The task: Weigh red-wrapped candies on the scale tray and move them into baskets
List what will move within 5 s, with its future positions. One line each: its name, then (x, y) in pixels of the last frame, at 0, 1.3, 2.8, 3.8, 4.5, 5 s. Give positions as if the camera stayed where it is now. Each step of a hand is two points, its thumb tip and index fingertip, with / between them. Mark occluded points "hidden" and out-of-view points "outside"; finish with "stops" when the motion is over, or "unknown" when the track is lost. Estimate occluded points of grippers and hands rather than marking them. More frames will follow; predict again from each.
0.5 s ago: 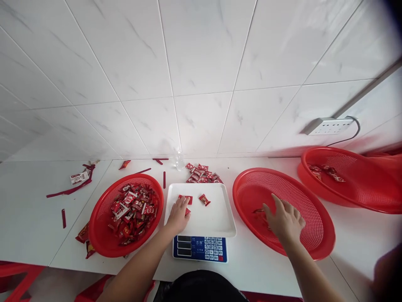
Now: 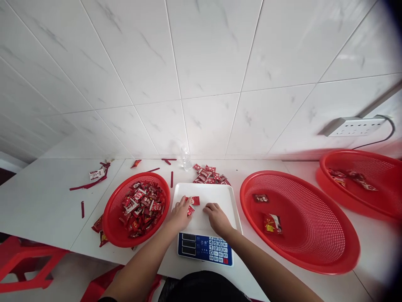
red packet with round logo: (193, 201) (199, 219) (273, 227) stops
red and white candy packet: (190, 211) (203, 225) (288, 215) stops
small red candy: (207, 208) (206, 224) (285, 208) stops
red and white candy packet: hidden hidden hidden (155, 221) (194, 224) (194, 219)
small orange-red candy: hidden hidden hidden (158, 206) (207, 224) (209, 207)
left hand: (190, 215)/(191, 198) (205, 219)/(202, 215) (161, 219)/(166, 207) (155, 207)/(159, 204) (190, 216)/(190, 206) (160, 212)/(165, 200)
right hand: (209, 213)/(200, 211) (205, 216)/(201, 215) (270, 231)/(273, 223) (182, 227)/(183, 224) (203, 224)/(206, 220) (203, 228)/(204, 222)

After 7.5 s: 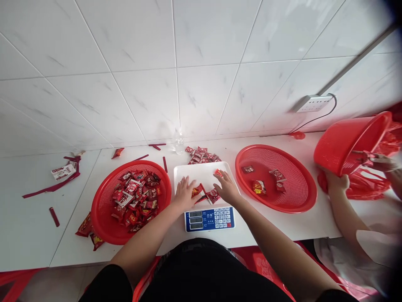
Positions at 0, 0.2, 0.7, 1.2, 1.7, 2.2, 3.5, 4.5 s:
small orange-red candy: (219, 174) (216, 174) (207, 183) stops
small orange-red candy: hidden (184, 184) (188, 185) (192, 186) stops
small orange-red candy: hidden hidden hidden hidden hidden (181, 182) (204, 188) (204, 188)
left hand: (200, 195)/(196, 181) (205, 204)/(201, 187) (204, 202)/(200, 185) (166, 184)/(168, 175) (164, 192)/(162, 189) (181, 184)/(184, 182) (158, 205)/(158, 194) (148, 195)/(148, 194)
right hand: (215, 184)/(213, 176) (211, 186)/(209, 178) (216, 197)/(212, 188) (223, 201)/(218, 192) (218, 204)/(213, 198) (216, 206)/(210, 202) (219, 209)/(214, 204) (217, 208)/(212, 205)

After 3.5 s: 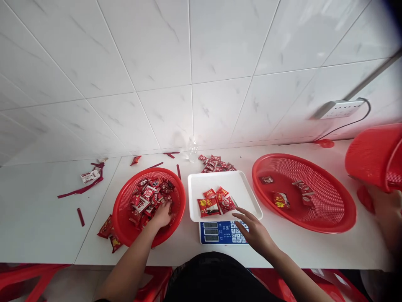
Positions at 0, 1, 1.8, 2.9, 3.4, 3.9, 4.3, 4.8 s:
bunch of red and white candies: hidden (161, 204) (211, 226) (194, 218) (193, 218) (193, 218) (195, 218) (196, 222)
left hand: (172, 212)/(173, 201) (163, 201)/(163, 200) (210, 220)/(210, 217) (197, 211)/(198, 216) (195, 211)/(196, 216) (194, 212)/(196, 218) (198, 212)/(199, 216) (200, 217)/(202, 221)
right hand: (236, 220)/(231, 215) (233, 219)/(228, 215) (221, 227)/(224, 233) (216, 221)/(210, 209) (218, 209)/(217, 198) (206, 207)/(205, 197) (233, 205)/(232, 196) (225, 209)/(220, 202)

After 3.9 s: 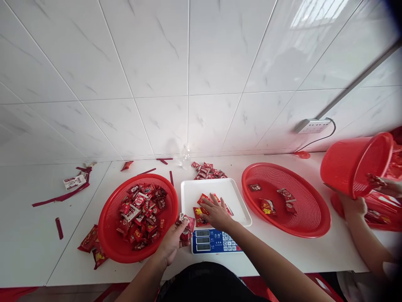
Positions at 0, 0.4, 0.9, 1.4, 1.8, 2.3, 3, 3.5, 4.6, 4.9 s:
bunch of red and white candies: (186, 226) (188, 226) (189, 230) (202, 242) (193, 229) (187, 231) (197, 228) (195, 239) (156, 203) hidden
left hand: (188, 219)/(189, 226) (191, 220)/(192, 224) (194, 225)/(195, 229) (206, 239)/(206, 245) (196, 223)/(196, 226) (191, 222)/(191, 224) (196, 224)/(198, 223) (205, 237)/(206, 240) (162, 210)/(161, 202) (163, 215)/(160, 212)
right hand: (199, 214)/(198, 205) (225, 212)/(224, 203) (217, 216)/(213, 209) (204, 244)/(205, 246) (203, 234)/(200, 233) (201, 227)/(196, 224) (203, 225)/(205, 231) (195, 246)/(201, 249) (215, 237)/(214, 244) (211, 237)/(210, 243)

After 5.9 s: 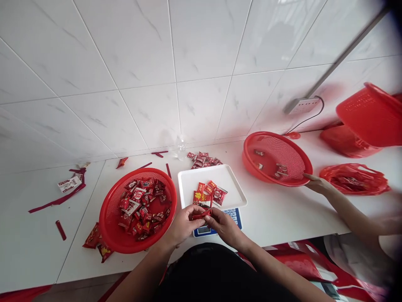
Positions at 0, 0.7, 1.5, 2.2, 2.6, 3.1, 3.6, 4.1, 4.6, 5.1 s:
red and white candy packet: (219, 195) (219, 195) (219, 195) (220, 196) (241, 189) (269, 175) stops
small orange-red candy: (212, 185) (212, 185) (212, 185) (212, 185) (212, 185) (212, 185) (210, 189) (242, 180) (277, 190) (277, 190)
small orange-red candy: (209, 190) (209, 190) (209, 190) (209, 190) (209, 190) (209, 190) (208, 193) (242, 182) (255, 181) (255, 181)
red packet with round logo: (201, 216) (203, 221) (203, 223) (189, 213) (186, 212) (187, 211) (184, 213) (185, 214) stops
left hand: (208, 220)/(207, 212) (200, 212)/(204, 218) (200, 213)/(202, 219) (188, 206)/(186, 210) (186, 206)/(184, 209) (187, 205)/(185, 209) (183, 208)/(182, 211) (185, 209)/(183, 211) stops
right hand: (204, 215)/(208, 221) (208, 215)/(215, 229) (208, 222)/(213, 236) (218, 196)/(219, 185) (242, 185)/(245, 179) (215, 192)/(215, 183) (206, 192)/(207, 187) (239, 181)/(239, 177) (245, 195)/(247, 188) (215, 197)/(217, 184)

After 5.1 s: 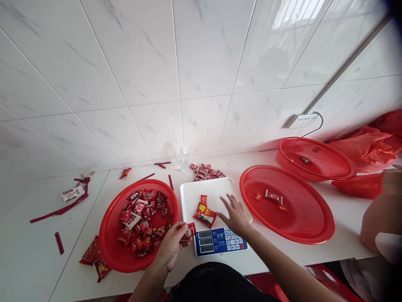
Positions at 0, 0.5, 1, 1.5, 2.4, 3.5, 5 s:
large red and yellow snack packet: (205, 216) (202, 208) (219, 212) (273, 202) (260, 205) stops
small orange-red candy: (203, 200) (201, 198) (215, 206) (259, 201) (258, 196) stops
red packet with round logo: (189, 232) (185, 233) (189, 234) (195, 235) (166, 222) hidden hidden
handful of red and white candies: hidden hidden hidden hidden hidden (155, 212) (203, 209)
left hand: (189, 225)/(187, 229) (184, 227)/(182, 232) (188, 227)/(186, 231) (194, 227)/(193, 231) (169, 215)/(169, 221) (155, 218)/(158, 207) (202, 228)/(201, 214)
right hand: (218, 212)/(220, 198) (198, 211)/(197, 203) (211, 205)/(212, 204) (264, 196)/(275, 191) (206, 230)/(202, 226) (210, 229)/(207, 227) (208, 229)/(202, 221)

